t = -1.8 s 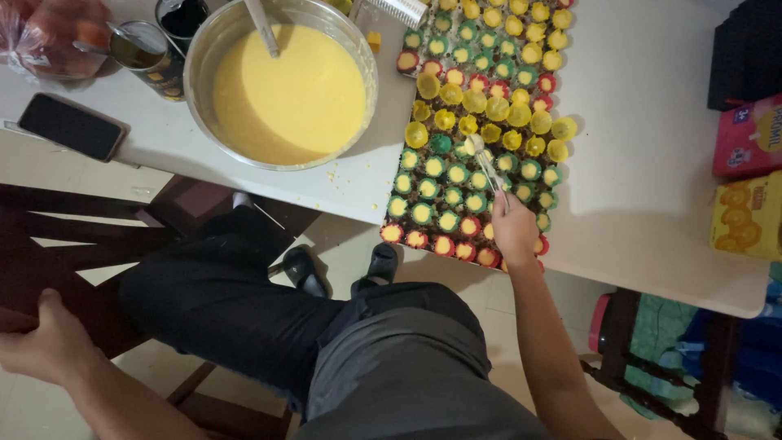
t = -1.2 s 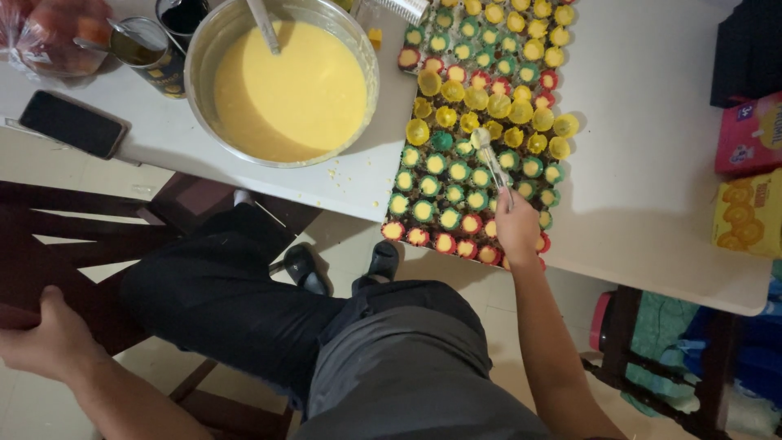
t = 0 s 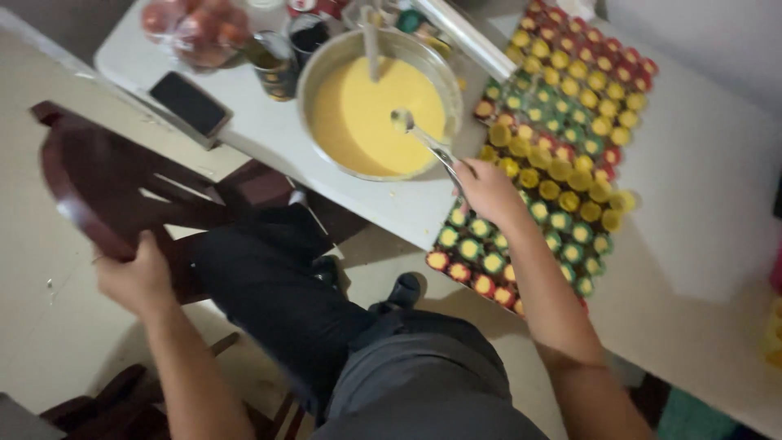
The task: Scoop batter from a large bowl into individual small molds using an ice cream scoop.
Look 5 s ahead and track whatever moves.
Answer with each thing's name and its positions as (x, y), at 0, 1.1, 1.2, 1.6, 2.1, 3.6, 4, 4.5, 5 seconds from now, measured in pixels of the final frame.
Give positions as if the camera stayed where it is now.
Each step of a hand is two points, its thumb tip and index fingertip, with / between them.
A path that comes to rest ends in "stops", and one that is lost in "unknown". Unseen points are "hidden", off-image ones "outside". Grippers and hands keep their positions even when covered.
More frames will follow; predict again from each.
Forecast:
metal ice cream scoop: (435, 149) (383, 142) (392, 139) (396, 180) (396, 200) (402, 206) (404, 204) (404, 202) (409, 195)
right hand: (456, 164)/(453, 182) (412, 131)/(396, 153) (422, 133)/(405, 153) (418, 193)/(388, 202) (416, 212)/(391, 215) (422, 217)/(397, 222) (425, 215)/(399, 221) (426, 213)/(400, 219) (433, 207)/(400, 216)

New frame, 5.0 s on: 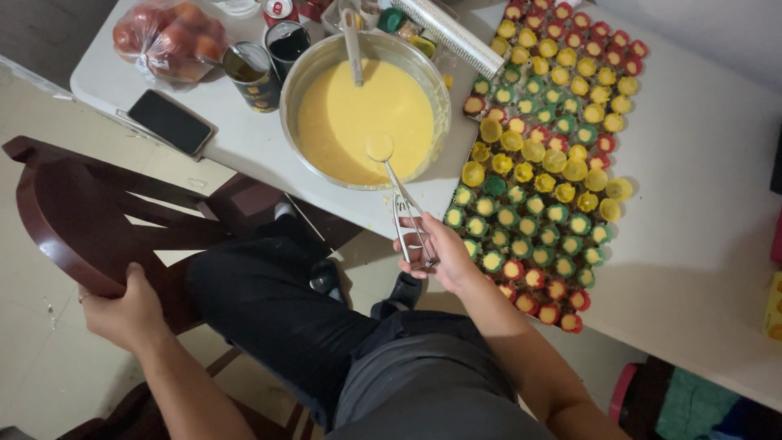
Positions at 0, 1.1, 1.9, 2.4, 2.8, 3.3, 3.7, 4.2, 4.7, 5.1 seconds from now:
metal ice cream scoop: (403, 203) (531, 215) (519, 203) (520, 205) (521, 204) (521, 211) (519, 216) (511, 219) (511, 222) (506, 223)
left hand: (134, 270)/(104, 265) (130, 278)/(89, 269) (129, 280)/(91, 270) (129, 280)/(94, 271) (129, 278)/(92, 272) (129, 279)/(94, 269) stops
right hand: (429, 213)/(396, 224) (546, 232)/(526, 231) (527, 226)/(521, 237) (528, 229)/(520, 237) (528, 229)/(519, 237) (529, 231)/(516, 236) (528, 233)/(510, 231) (528, 235)/(504, 233) (526, 238)/(503, 236) (522, 239)/(498, 237)

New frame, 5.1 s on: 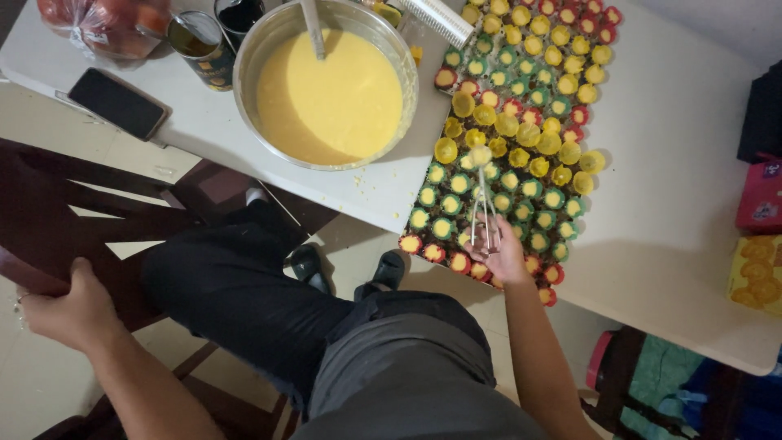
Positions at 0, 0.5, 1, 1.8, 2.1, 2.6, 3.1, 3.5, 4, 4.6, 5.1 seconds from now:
metal ice cream scoop: (483, 200) (467, 176) (469, 172) (466, 170) (469, 172) (468, 177) (459, 141) (358, 124) (324, 146) (340, 168) (337, 192)
right hand: (499, 216)/(475, 215) (476, 197)/(475, 201) (478, 194)/(484, 201) (476, 192)/(481, 195) (476, 196)/(486, 196) (477, 196)/(490, 193) (464, 176)/(458, 174) (369, 131)/(385, 133) (324, 138)/(339, 149) (368, 166)/(346, 179) (358, 203)/(336, 212)

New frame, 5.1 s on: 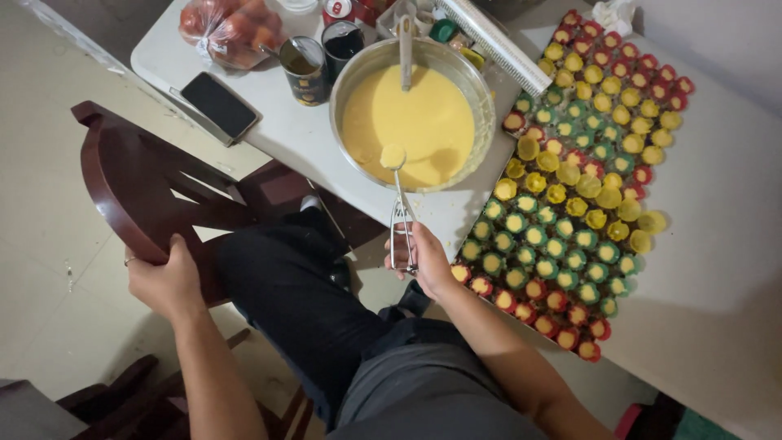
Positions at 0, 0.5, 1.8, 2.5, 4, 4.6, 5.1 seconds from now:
metal ice cream scoop: (401, 210) (400, 215) (424, 216) (540, 205) (535, 197) (533, 197) (532, 206)
left hand: (174, 242)/(149, 233) (172, 240)/(147, 232) (173, 242)/(148, 231) (167, 249)/(145, 232) (165, 255)/(139, 242) stops
right hand: (419, 223)/(396, 229) (418, 230)/(396, 236) (445, 224)/(409, 225) (553, 219)/(529, 221) (539, 214)/(526, 235) (537, 213)/(524, 232) (542, 216)/(526, 222)

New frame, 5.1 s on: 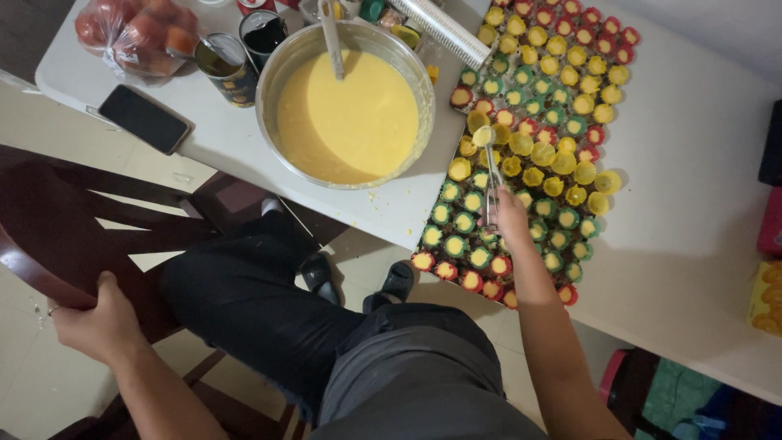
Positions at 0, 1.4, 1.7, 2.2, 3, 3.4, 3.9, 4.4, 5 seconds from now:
metal ice cream scoop: (492, 177) (510, 183) (510, 178) (511, 177) (511, 176) (508, 177) (508, 179) (516, 157) (350, 143)
left hand: (108, 288)/(74, 275) (107, 284)/(76, 275) (108, 283)/(76, 270) (108, 284)/(75, 272) (107, 284)/(72, 271) (105, 284)/(72, 271) (108, 283)/(71, 270) (107, 279)/(75, 272) (103, 273)/(72, 271)
right hand: (503, 186)/(489, 194) (520, 198)/(504, 212) (518, 196)/(514, 209) (519, 196)/(516, 215) (522, 194)/(519, 212) (518, 195)/(516, 212) (518, 197)/(519, 211) (528, 179)/(512, 195) (362, 136)/(377, 155)

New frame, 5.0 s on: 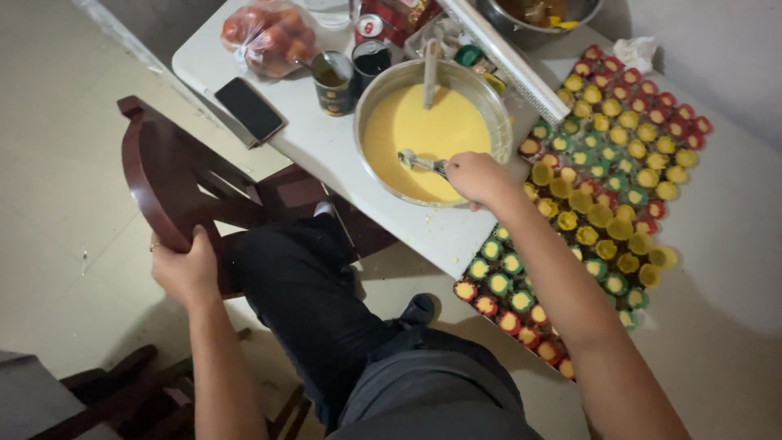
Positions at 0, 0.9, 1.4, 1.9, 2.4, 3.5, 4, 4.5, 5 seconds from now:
metal ice cream scoop: (434, 166) (423, 167) (426, 210) (413, 178) (414, 168) (416, 222) (420, 225) (426, 222) (438, 222)
left hand: (197, 230)/(173, 222) (195, 229)/(170, 219) (193, 225)/(169, 215) (193, 223)/(168, 214) (195, 229)/(173, 221) (194, 223)/(172, 216) (196, 224)/(172, 217) (194, 217)/(166, 212) (187, 217)/(162, 208)
right hand: (448, 162)/(454, 182) (445, 160)/(429, 172) (447, 223)/(424, 220) (426, 179)/(424, 196) (429, 160)/(424, 171) (434, 233)/(404, 235) (440, 235)/(412, 237) (448, 232)/(419, 237) (452, 236)/(432, 235)

